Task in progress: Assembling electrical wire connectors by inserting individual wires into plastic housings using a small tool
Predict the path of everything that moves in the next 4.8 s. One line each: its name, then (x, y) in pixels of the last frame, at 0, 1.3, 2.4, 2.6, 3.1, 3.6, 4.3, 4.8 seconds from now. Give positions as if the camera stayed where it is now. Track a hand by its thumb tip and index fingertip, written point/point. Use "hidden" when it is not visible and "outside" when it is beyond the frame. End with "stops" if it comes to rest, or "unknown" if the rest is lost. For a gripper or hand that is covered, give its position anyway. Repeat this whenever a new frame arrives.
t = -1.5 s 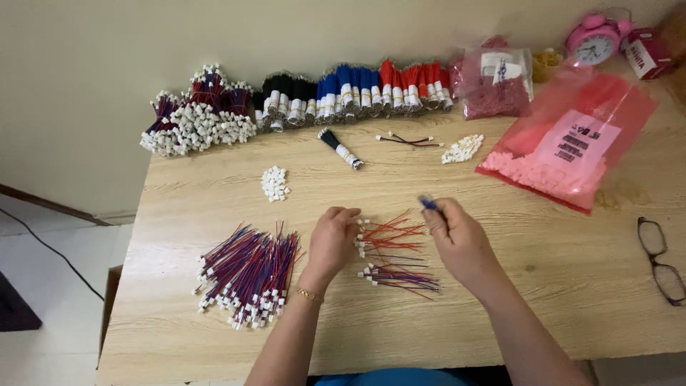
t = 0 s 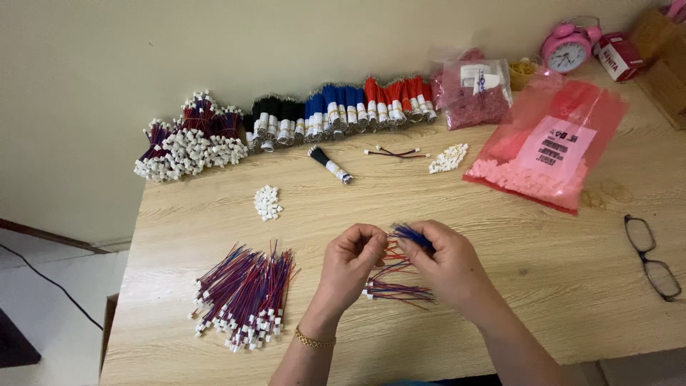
bunch of blue wires: (413, 237) (405, 233) (446, 207) (421, 221) (404, 231) (403, 235) (409, 235) (408, 232)
white connector with red wire: (387, 238) (387, 233) (392, 269) (392, 269) hidden hidden hidden hidden
white connector with red wire: hidden hidden hidden (366, 239) (365, 228) (383, 234) (389, 236) (382, 234)
left hand: (383, 237)/(385, 239) (380, 236)/(384, 228) (361, 279)/(366, 272) (360, 241)/(358, 231) (360, 235)/(361, 227) (380, 233)/(380, 231) (385, 236)/(388, 236) (379, 239)/(380, 222)
right hand: (401, 238)/(399, 233) (396, 238)/(398, 239) (441, 213)/(433, 211) (421, 223)/(419, 231) (404, 237)/(399, 239) (398, 239)/(395, 237) (397, 241)/(397, 241) (397, 236)/(401, 236)

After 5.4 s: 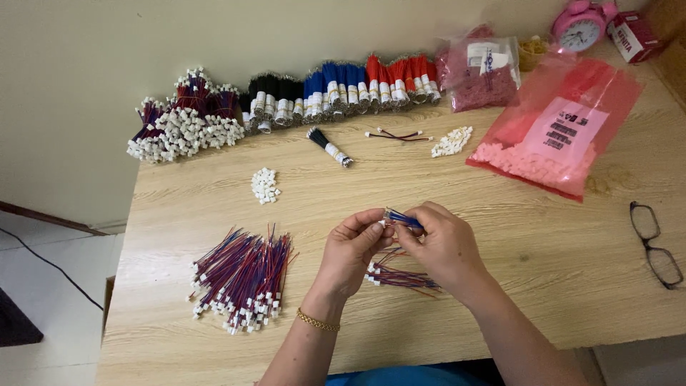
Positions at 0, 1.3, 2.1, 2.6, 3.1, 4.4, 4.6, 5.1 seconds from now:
bunch of blue wires: (404, 220) (400, 221) (414, 209) (383, 247) (391, 236) (392, 224) (379, 236) (405, 209)
white connector with red wire: (384, 223) (387, 228) (388, 254) hidden hidden hidden hidden hidden
white connector with red wire: hidden hidden hidden (363, 245) (367, 241) (355, 221) (352, 198) (383, 211)
left hand: (380, 228)/(383, 213) (382, 232)/(386, 223) (363, 269)/(364, 260) (357, 254)/(359, 247) (360, 251)/(362, 245) (340, 229)/(340, 225) (349, 195)/(350, 189) (380, 216)/(380, 209)
right hand: (399, 226)/(403, 223) (392, 230)/(395, 228) (408, 216)/(410, 221) (388, 251)/(383, 248) (391, 244)/(389, 244) (399, 230)/(396, 237) (390, 242)/(388, 244) (397, 211)/(396, 220)

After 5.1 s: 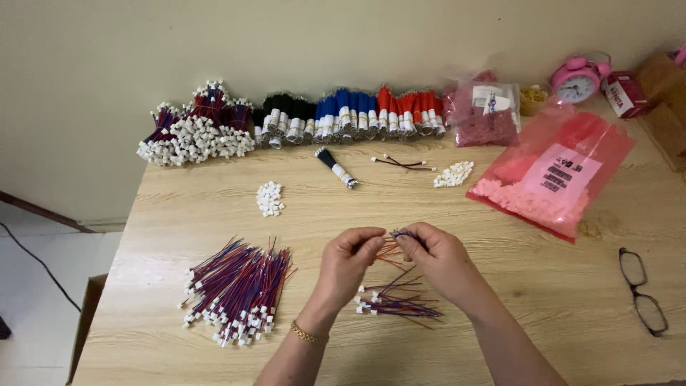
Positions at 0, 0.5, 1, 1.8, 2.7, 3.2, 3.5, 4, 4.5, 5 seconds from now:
bunch of blue wires: (408, 236) (406, 238) (416, 242) (425, 231) (417, 238) (415, 241) (415, 243) (410, 247) (402, 252) (435, 230)
white connector with red wire: (387, 236) (390, 240) (395, 244) (390, 233) (391, 235) (388, 236) (388, 238) (385, 241) (382, 247) (385, 280)
left hand: (383, 241)/(384, 234) (385, 240)/(388, 240) (387, 243)/(390, 245) (391, 237)/(391, 225) (385, 240)/(388, 228) (384, 240)/(386, 228) (384, 242)/(385, 232) (378, 245)/(379, 234) (379, 250)/(381, 243) (359, 279)/(355, 273)
right hand: (401, 238)/(399, 246) (404, 236)/(399, 248) (401, 244)/(404, 247) (411, 232)/(411, 226) (403, 244)/(407, 244) (399, 241)/(401, 243) (399, 243)/(400, 245) (394, 246)/(398, 251) (387, 248)/(391, 251) (429, 230)/(426, 235)

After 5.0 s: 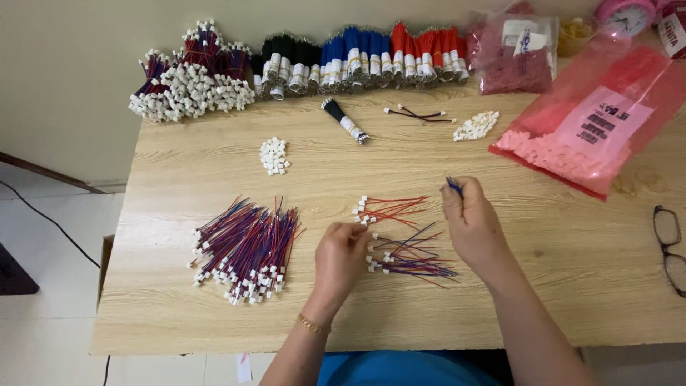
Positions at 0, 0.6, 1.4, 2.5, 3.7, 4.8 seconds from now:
bunch of blue wires: (456, 188) (431, 209) (432, 203) (433, 205) (423, 208) (412, 215)
white connector with red wire: hidden (385, 205) (387, 193) (402, 202) (407, 205) (398, 211)
left hand: (370, 239)/(367, 233) (373, 219)/(369, 215) (367, 198)/(364, 194) (391, 205)/(398, 201) (395, 204)/(401, 201) (389, 215)/(392, 214)
right hand: (449, 188)/(445, 193) (418, 208)/(415, 212) (421, 202)/(416, 207) (419, 205)/(419, 201) (410, 207)/(418, 206) (402, 216)/(402, 218)

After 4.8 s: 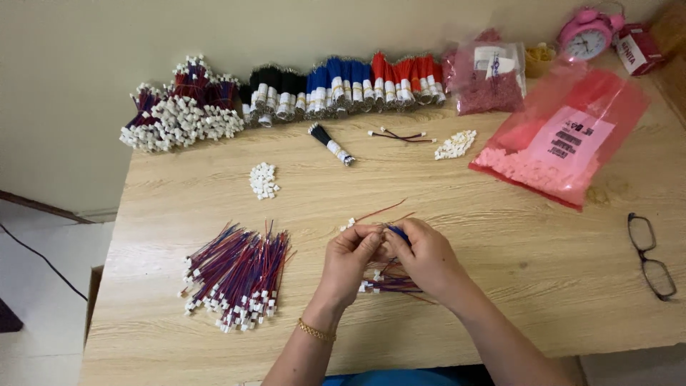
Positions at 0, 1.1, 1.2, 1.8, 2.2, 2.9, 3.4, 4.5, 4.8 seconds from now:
bunch of blue wires: (398, 233) (408, 217) (407, 216) (420, 221) (413, 222) stops
white connector with red wire: (384, 229) (388, 260) (388, 260) hidden hidden hidden hidden hidden hidden
white connector with red wire: hidden (379, 215) (389, 213) (393, 219) (387, 219) (391, 221) stops
left hand: (377, 234)/(380, 232) (374, 214)/(373, 209) (387, 217)/(387, 212) (387, 220)/(390, 218) (381, 221)/(385, 205) (383, 224)/(385, 208) (381, 224)/(387, 216) (384, 225)/(390, 218) (387, 225)/(393, 220)
right hand: (388, 234)/(389, 235) (403, 216)/(399, 221) (403, 218)/(398, 222) (404, 221)/(404, 220) (403, 222)/(407, 219) (406, 225)/(408, 223) (402, 228)/(405, 225) stops

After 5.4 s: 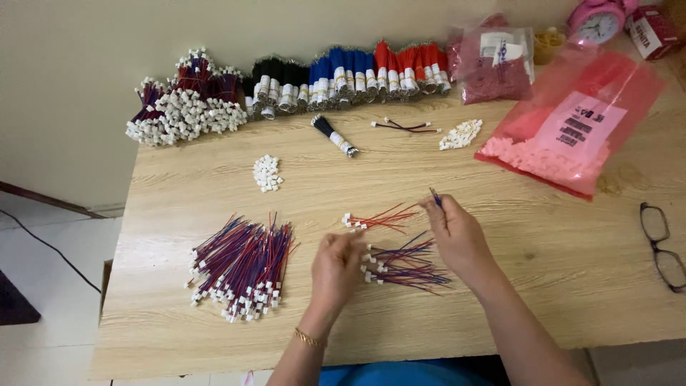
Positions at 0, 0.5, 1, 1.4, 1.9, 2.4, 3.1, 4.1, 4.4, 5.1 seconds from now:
bunch of blue wires: (437, 199) (422, 217) (410, 217) (407, 221) (410, 212) (417, 189) (441, 191) (429, 189) (402, 215) (395, 214)
white connector with red wire: hidden (377, 222) (375, 213) (390, 221) (388, 212) (385, 187) (415, 188) (382, 239) (379, 238) hidden
left hand: (363, 252)/(364, 238) (364, 229)/(363, 224) (363, 218)/(365, 215) (389, 222)/(389, 220) (378, 214)/(388, 203) (380, 195)/(377, 179) (407, 195)/(404, 178) (361, 244)/(360, 237) (360, 226)/(354, 219) (361, 217)/(361, 214)
right hand: (429, 202)/(422, 207) (415, 214)/(410, 220) (404, 219)/(401, 221) (399, 222)/(393, 222) (394, 211)/(393, 210) (405, 191)/(405, 190) (431, 198)/(442, 204) (431, 190)/(426, 189) (396, 217)/(394, 220) (393, 216)/(388, 212)

